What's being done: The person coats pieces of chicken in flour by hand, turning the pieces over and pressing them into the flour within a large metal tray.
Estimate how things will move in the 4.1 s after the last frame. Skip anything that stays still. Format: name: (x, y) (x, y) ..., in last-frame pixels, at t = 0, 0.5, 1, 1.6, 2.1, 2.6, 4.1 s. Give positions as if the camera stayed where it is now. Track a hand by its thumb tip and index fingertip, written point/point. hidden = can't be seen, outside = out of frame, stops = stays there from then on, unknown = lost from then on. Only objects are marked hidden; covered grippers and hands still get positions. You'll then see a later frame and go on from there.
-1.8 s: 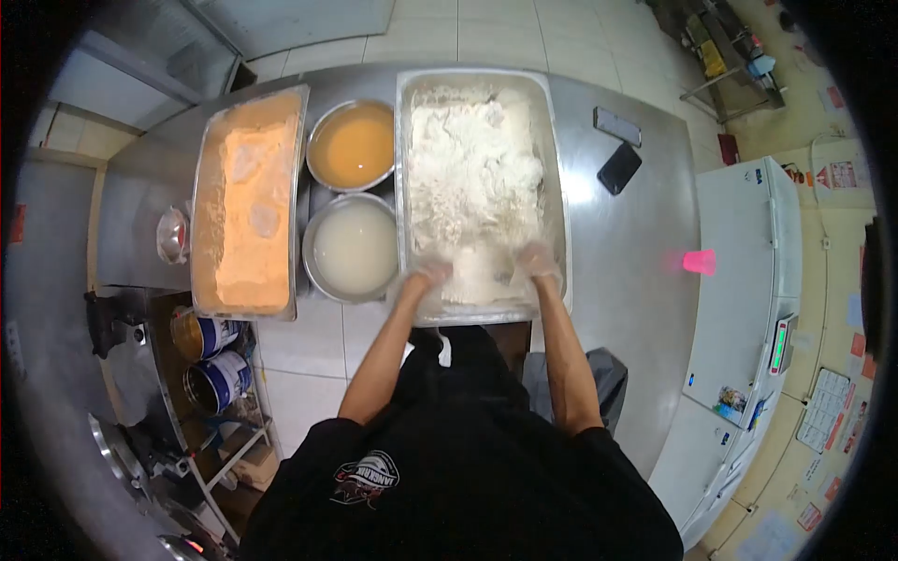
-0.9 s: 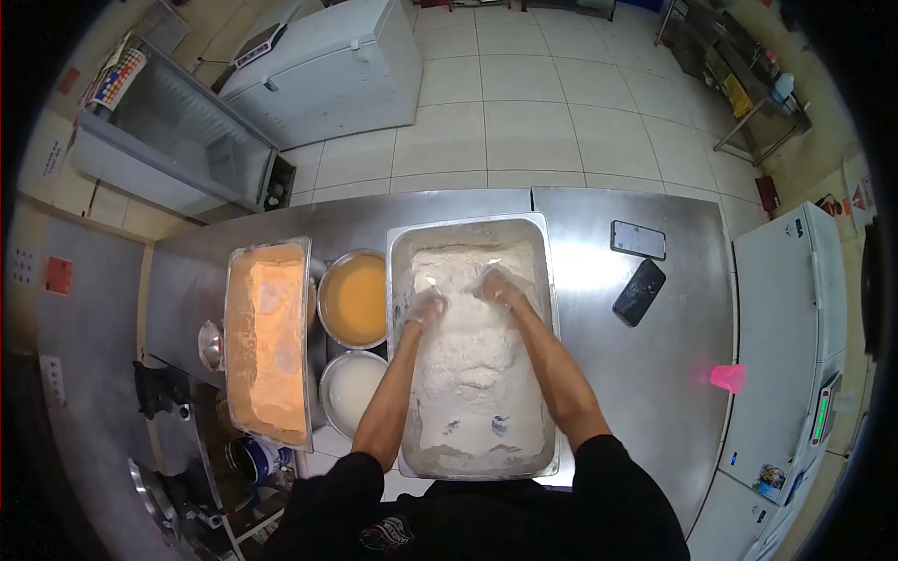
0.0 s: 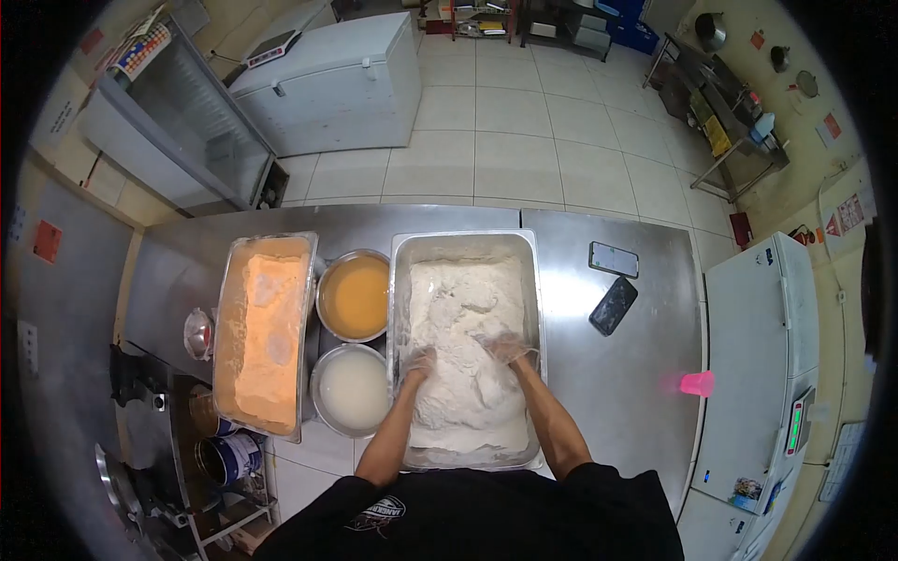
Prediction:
left hand: (429, 355)/(420, 355) (438, 352)/(430, 355) (432, 360)/(441, 355) (438, 400)/(440, 396) (440, 413)/(444, 409) (432, 415)/(431, 413) (436, 353)/(435, 351)
right hand: (483, 333)/(491, 329) (493, 347)/(507, 336) (509, 353)/(488, 350) (480, 395)/(470, 396) (494, 418)/(498, 412) (499, 404)/(500, 403) (487, 296)/(493, 292)

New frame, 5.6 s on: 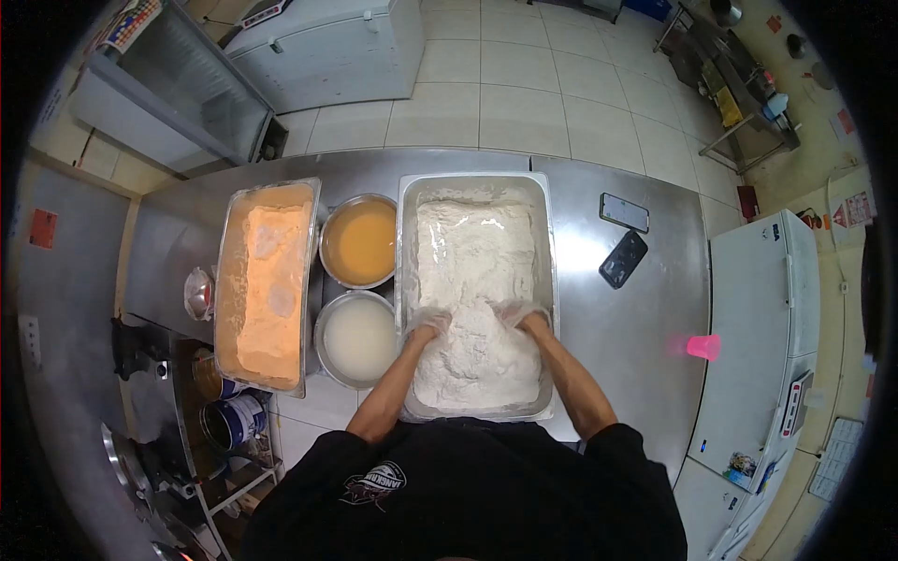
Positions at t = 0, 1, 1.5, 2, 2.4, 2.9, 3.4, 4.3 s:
left hand: (443, 321)/(442, 320) (447, 345)/(449, 347) (450, 360)/(452, 357) (446, 342)/(449, 342) (460, 349)/(459, 346) (445, 233)/(440, 230) (458, 291)/(452, 289) (438, 289)/(451, 285)
right hand: (497, 313)/(502, 311) (494, 339)/(490, 335) (500, 359)/(500, 344) (502, 339)/(492, 336) (491, 353)/(494, 354) (489, 236)/(493, 221) (484, 301)/(489, 285) (474, 303)/(466, 285)

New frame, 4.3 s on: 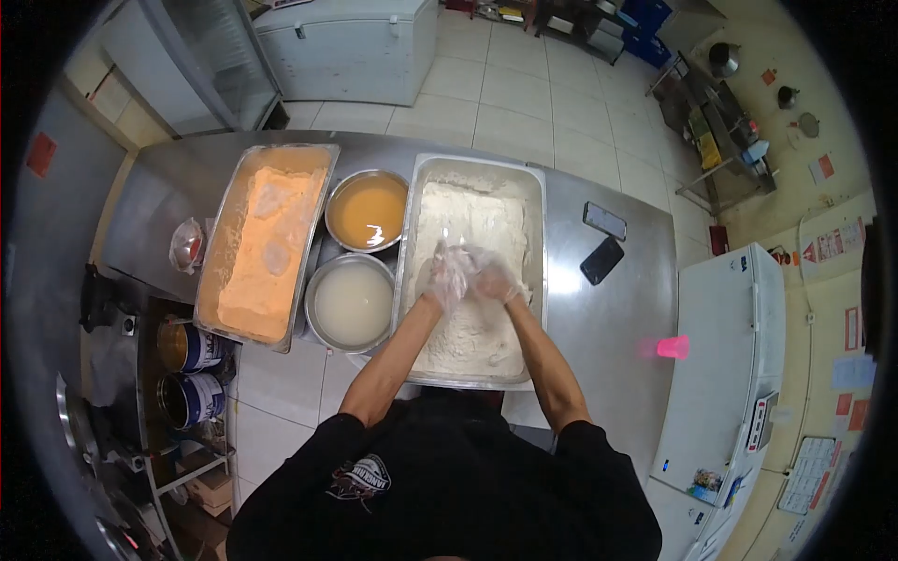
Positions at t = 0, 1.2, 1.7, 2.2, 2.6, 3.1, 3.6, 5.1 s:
large metal tray of white flour: (470, 269) (493, 247) (493, 250) (481, 265) stops
floured chicken piece: hidden hidden hidden (448, 310) (448, 312) (450, 282) (466, 282) (467, 196)
floured chicken piece: hidden hidden hidden (483, 313) (482, 301) (492, 319) (480, 307) (495, 202)
left hand: (445, 250)/(458, 246) (420, 307)/(425, 295) (423, 321)/(430, 308) (411, 310)/(432, 303) (439, 321)/(449, 310) (454, 291)/(443, 280) (456, 299)/(454, 290) (485, 305)/(487, 290)
right hand: (475, 269)/(470, 250) (544, 153)/(547, 147) (544, 139)/(552, 133) (522, 157)/(527, 154) (487, 302)/(486, 288) (496, 318)/(499, 311) (477, 314)/(486, 313) (519, 289)/(520, 284)

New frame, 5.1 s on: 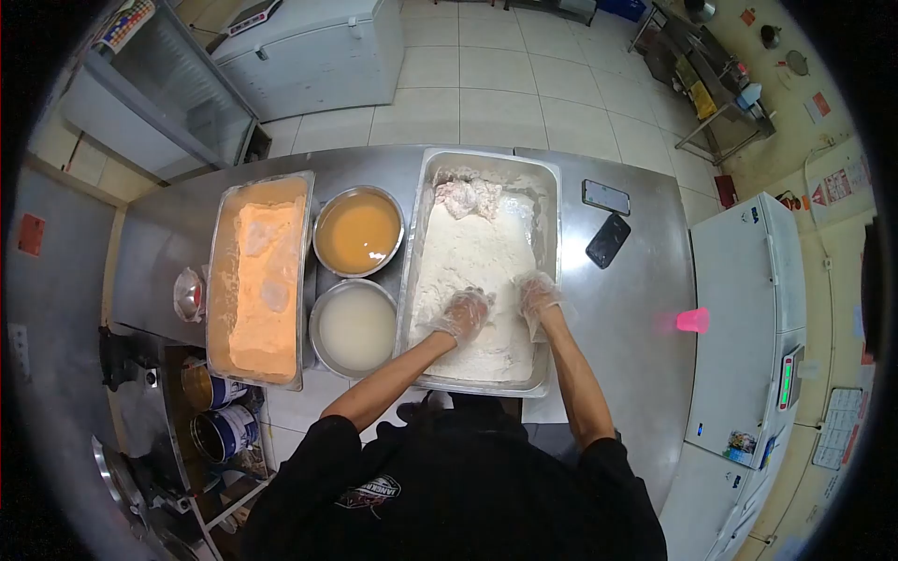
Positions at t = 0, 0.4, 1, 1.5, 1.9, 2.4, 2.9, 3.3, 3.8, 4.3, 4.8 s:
floured chicken piece: hidden hidden (464, 300) (457, 303) (459, 305) (465, 271) (452, 245) (469, 245) (487, 195) stops
floured chicken piece: hidden hidden (513, 323) (513, 341) (504, 354) (501, 301) (512, 272) (497, 266) (527, 204) (519, 211) (519, 211)
left hand: (487, 315)/(488, 299) (464, 305)/(470, 298) (454, 325)/(462, 306) (445, 323)/(452, 304) (460, 339)/(459, 319) (471, 303)/(461, 293) (464, 272)/(461, 261) (466, 258)/(468, 251) (488, 218)/(479, 215) (429, 343)/(437, 332) (432, 327)/(427, 321)
right hand: (523, 289)/(524, 283) (525, 300)/(523, 294) (529, 332)/(529, 312) (527, 340)/(521, 327) (517, 370)/(505, 356) (504, 314)/(504, 303) (506, 276)/(507, 266) (496, 269)/(499, 262) (525, 234)/(529, 221) (493, 286)/(501, 282) (504, 288)/(507, 277)

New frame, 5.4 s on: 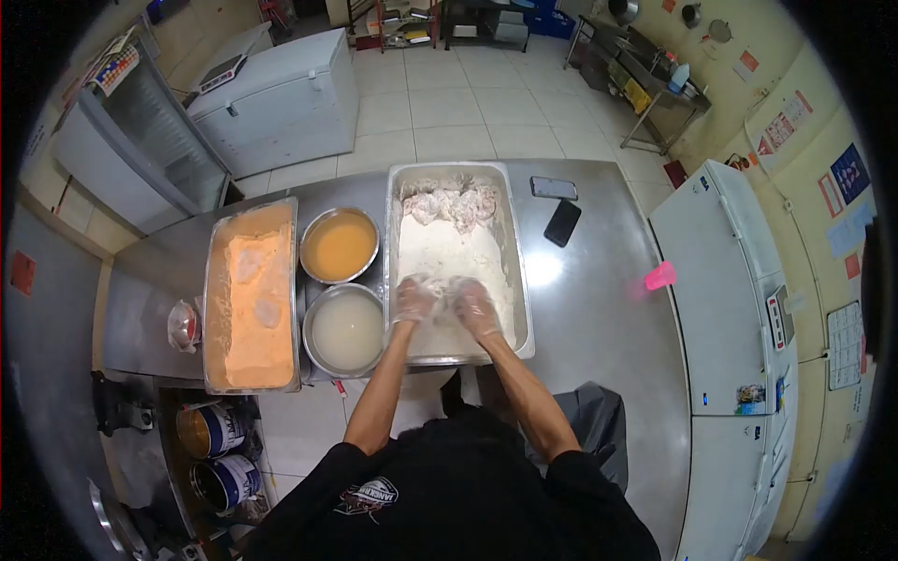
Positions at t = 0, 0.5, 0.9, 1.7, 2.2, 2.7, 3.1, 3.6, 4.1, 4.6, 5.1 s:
floured chicken piece: (432, 289) (418, 268) (416, 205) (416, 205) (416, 205) (416, 205) (416, 205) hidden hidden hidden hidden
floured chicken piece: (456, 290) (459, 264) (445, 202) (445, 202) (445, 202) (445, 202) (445, 202) hidden hidden hidden hidden
floured chicken piece: hidden hidden hidden (438, 267) (418, 276) (420, 278) (441, 243) (418, 206) stops
floured chicken piece: hidden hidden hidden (477, 274) (472, 270) (470, 275) (479, 240) (464, 209) stops
left hand: (427, 291)/(419, 283) (421, 271)/(411, 264) (427, 246)/(411, 237) (445, 269)/(439, 256) (428, 276)/(417, 269) (422, 282)/(415, 275) (445, 245)/(440, 234) (438, 283)/(427, 274) (419, 288)/(420, 283) (420, 292)/(419, 280) (421, 297)/(418, 286)
right hand: (459, 298)/(460, 289) (458, 271)/(455, 260) (461, 258)/(464, 249) (476, 275)/(479, 275) (465, 281)/(464, 272) (464, 288)/(464, 277) (477, 252)/(479, 238) (477, 281)/(479, 272) (460, 302)/(469, 298) (465, 298)/(466, 293) (455, 293)/(453, 282)

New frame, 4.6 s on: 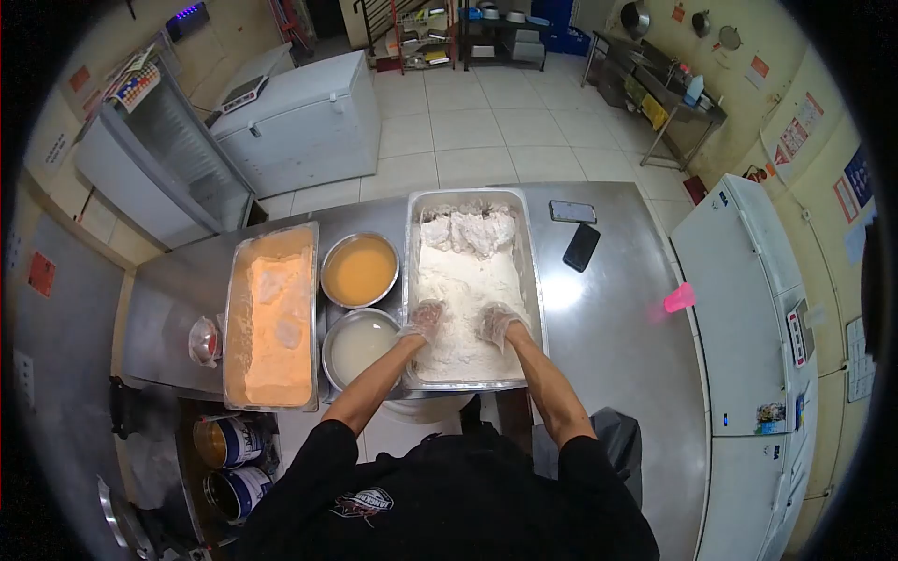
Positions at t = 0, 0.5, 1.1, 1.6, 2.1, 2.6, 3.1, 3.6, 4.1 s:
floured chicken piece: hidden hidden (452, 309) (441, 308) (431, 236) (437, 231) stops
floured chicken piece: hidden hidden (479, 315) (484, 302) (476, 218) (493, 233) stops
left hand: (438, 318)/(437, 306) (439, 323)/(437, 312) (451, 320)/(439, 310) (438, 306)/(431, 298) (434, 248)/(430, 242) (453, 345)/(444, 333) (451, 341)/(443, 334) (450, 347)/(444, 335) (442, 333)/(425, 322)
right hand: (483, 324)/(485, 320) (472, 320)/(471, 309) (476, 321)/(480, 314) (468, 298)/(472, 296) (479, 245)/(477, 233) (504, 339)/(505, 328) (493, 327)/(502, 321) (477, 338)/(483, 330) (481, 323)/(482, 317)

